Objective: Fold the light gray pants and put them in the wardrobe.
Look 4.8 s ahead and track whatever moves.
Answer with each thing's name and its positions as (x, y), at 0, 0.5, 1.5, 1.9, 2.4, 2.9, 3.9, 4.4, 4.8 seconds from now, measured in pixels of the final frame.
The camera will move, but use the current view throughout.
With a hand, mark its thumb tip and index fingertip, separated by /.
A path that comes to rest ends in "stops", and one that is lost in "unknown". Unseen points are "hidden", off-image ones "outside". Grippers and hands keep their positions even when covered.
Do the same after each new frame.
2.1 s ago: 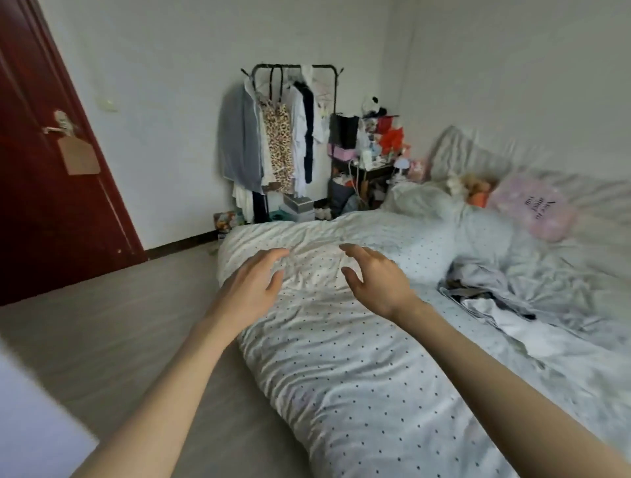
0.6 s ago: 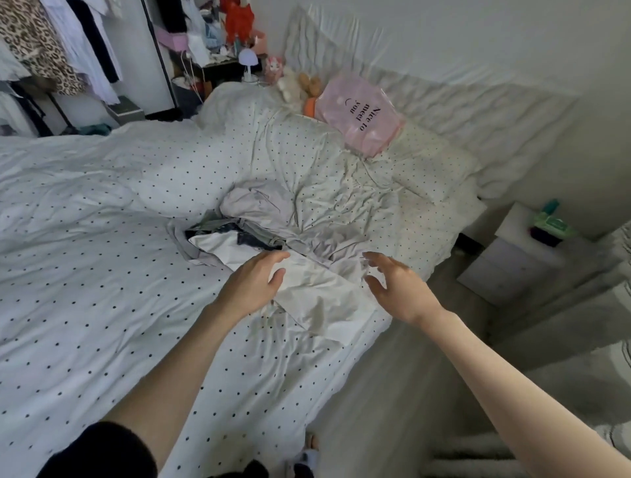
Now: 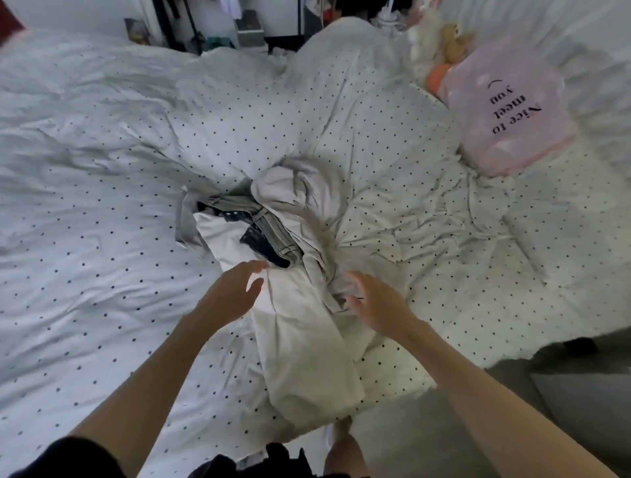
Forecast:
light gray drawstring pants: (314, 232) (314, 232) (332, 232) (338, 246) (342, 246) (341, 266) (327, 273) (343, 200) (433, 155)
left hand: (259, 277)/(266, 262) (285, 254)/(282, 237) (334, 237)/(327, 241) (338, 278)/(335, 280) (325, 247)/(313, 237) (280, 266)/(269, 257) (273, 221)/(279, 212) (375, 33)/(387, 22) outside
right hand: (349, 292)/(344, 268) (318, 235)/(316, 222) (358, 234)/(356, 241) (328, 238)/(333, 242) (348, 273)/(347, 277) (309, 242)/(300, 232) (308, 223)/(303, 213) (420, 109)/(419, 95) (553, 116)/(542, 101)

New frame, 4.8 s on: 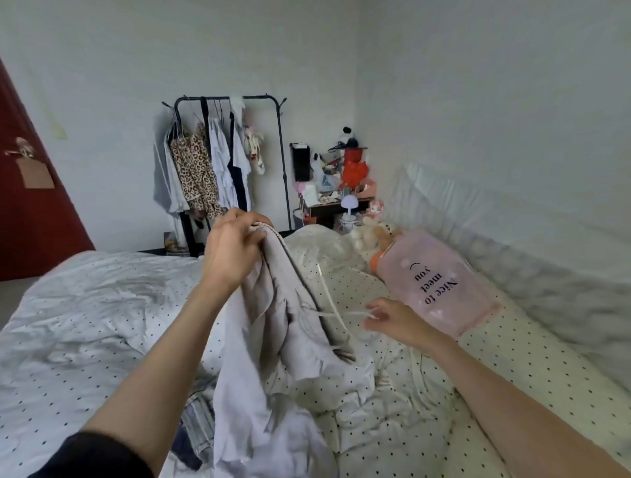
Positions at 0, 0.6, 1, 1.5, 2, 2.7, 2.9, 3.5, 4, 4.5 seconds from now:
light gray drawstring pants: (266, 360) (268, 369) (248, 364) (248, 220) (298, 62) (362, 251) (364, 339) (454, 361) (511, 373) (476, 392)
left hand: (257, 232)/(267, 225) (256, 234)/(267, 227) (199, 227)/(210, 214) (121, 66)/(110, 75) outside (281, 131)/(279, 130) (310, 223)/(308, 225) (408, 267)/(408, 273) (495, 294)/(482, 285) (472, 433)/(463, 419)
right hand: (359, 324)/(363, 309) (285, 310)/(304, 316) (306, 335)/(320, 338) (354, 103)/(351, 109) outside (491, 127)/(477, 120) (473, 245)/(470, 250) (545, 310)/(548, 318) (594, 331)/(586, 328) (510, 425)/(496, 412)

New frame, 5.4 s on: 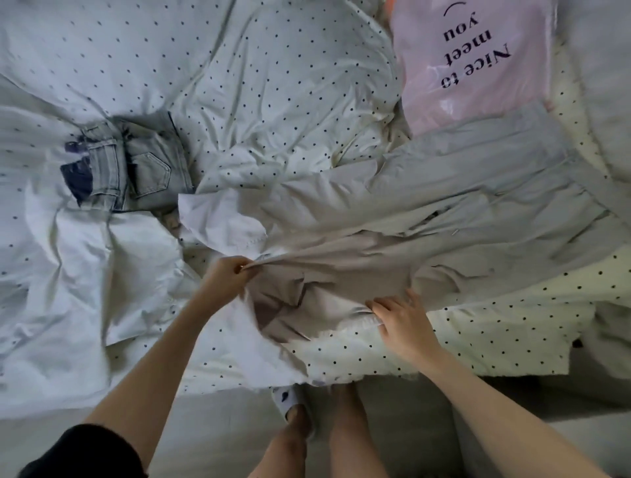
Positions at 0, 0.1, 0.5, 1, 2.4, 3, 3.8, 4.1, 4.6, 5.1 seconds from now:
light gray drawstring pants: (394, 237) (390, 235) (384, 235) (365, 246) (368, 254) (345, 240) (354, 256) (353, 264) (353, 263) (343, 259)
left hand: (259, 268)/(260, 274) (233, 253)/(239, 247) (192, 305)/(180, 273) (168, 255)/(169, 238) (197, 169)/(184, 158) (115, 86)/(112, 93) (111, 191)/(118, 196) (112, 258)/(118, 264) (120, 178)/(122, 195) (75, 180)/(83, 189)
right hand: (388, 334)/(373, 312) (381, 326)/(365, 307) (303, 331)/(294, 293) (253, 255)/(257, 254) (256, 170)/(264, 174) (225, 114)/(227, 110) (202, 229)/(205, 205) (197, 255)/(206, 242) (196, 243)/(203, 231) (185, 224)/(188, 193)

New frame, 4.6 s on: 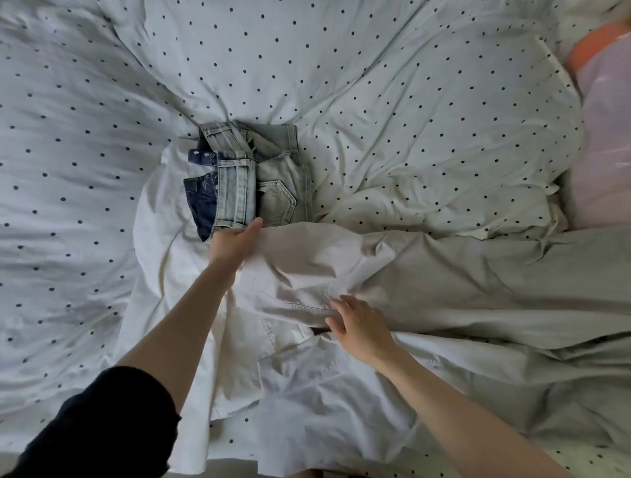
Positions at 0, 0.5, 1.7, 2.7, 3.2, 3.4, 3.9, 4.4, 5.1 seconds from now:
light gray drawstring pants: (444, 330) (434, 323) (445, 304) (438, 285) (438, 285) (433, 284) (444, 273) (438, 275) (416, 272)
left hand: (262, 220)/(260, 241) (215, 217)/(219, 225) (234, 306)/(230, 298) (540, 439)/(551, 395) (585, 427)/(605, 392) (605, 442)/(617, 417) outside (545, 229)/(531, 225) (461, 346)/(470, 305)
right hand: (328, 313)/(330, 292) (321, 287)/(329, 249) (320, 325)/(315, 294) outside outside outside outside outside (563, 300)/(557, 269)

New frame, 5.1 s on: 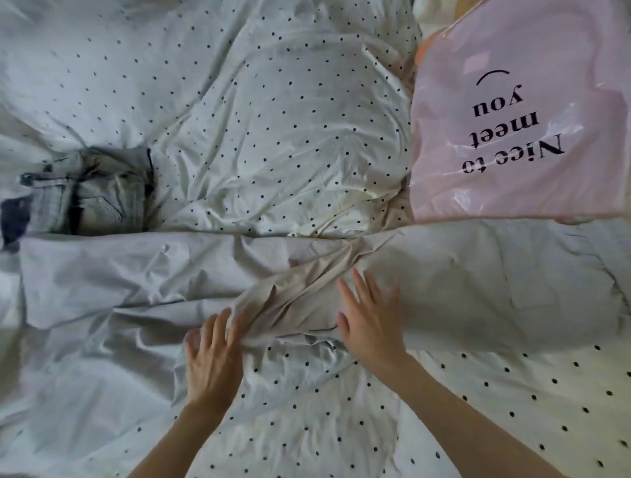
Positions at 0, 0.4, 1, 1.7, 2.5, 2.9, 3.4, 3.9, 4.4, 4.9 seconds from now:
light gray drawstring pants: (335, 291) (335, 291) (339, 298) (332, 303) (332, 302) (333, 311) (331, 306) (310, 306) (365, 301) (377, 308)
left hand: (226, 360)/(238, 315) (141, 399)/(150, 361) (92, 343)/(103, 333) (83, 422)/(80, 371) (32, 241)/(29, 243) (48, 288)/(40, 288) (37, 270)/(26, 274) outside (100, 250)/(114, 231) (114, 285)/(103, 261)
right hand: (336, 308)/(339, 274) (237, 384)/(222, 339) (168, 296)/(179, 296) (105, 334)/(105, 338) (131, 258)/(143, 239) (124, 250)/(132, 249) (110, 244)/(119, 222) (48, 307)/(77, 264) (159, 273)/(162, 271) (171, 272)/(173, 282)

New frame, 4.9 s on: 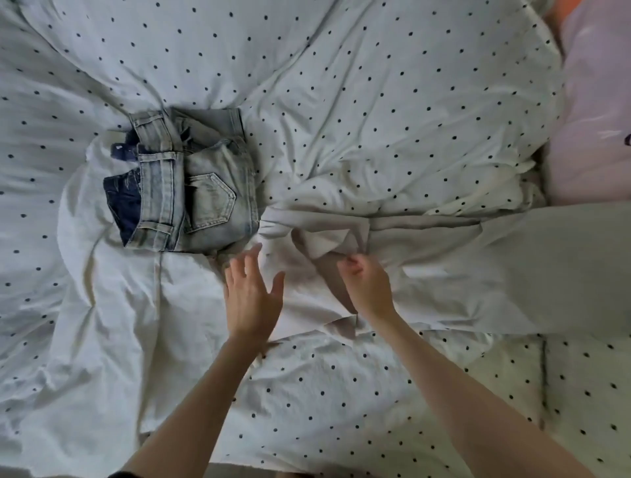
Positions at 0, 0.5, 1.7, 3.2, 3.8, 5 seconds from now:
light gray drawstring pants: (449, 274) (433, 271) (445, 267) (542, 272) (491, 276) (526, 273)
left hand: (279, 274)/(258, 248) (299, 300)/(316, 287) (287, 264)/(273, 266) (400, 281)/(386, 268) (353, 270)/(319, 245) (401, 276)/(397, 271)
right hand: (338, 259)/(336, 269) (321, 192)/(319, 198) (306, 289)/(305, 258) (424, 299)/(421, 260) (375, 290)/(362, 281) (432, 287)/(433, 253)

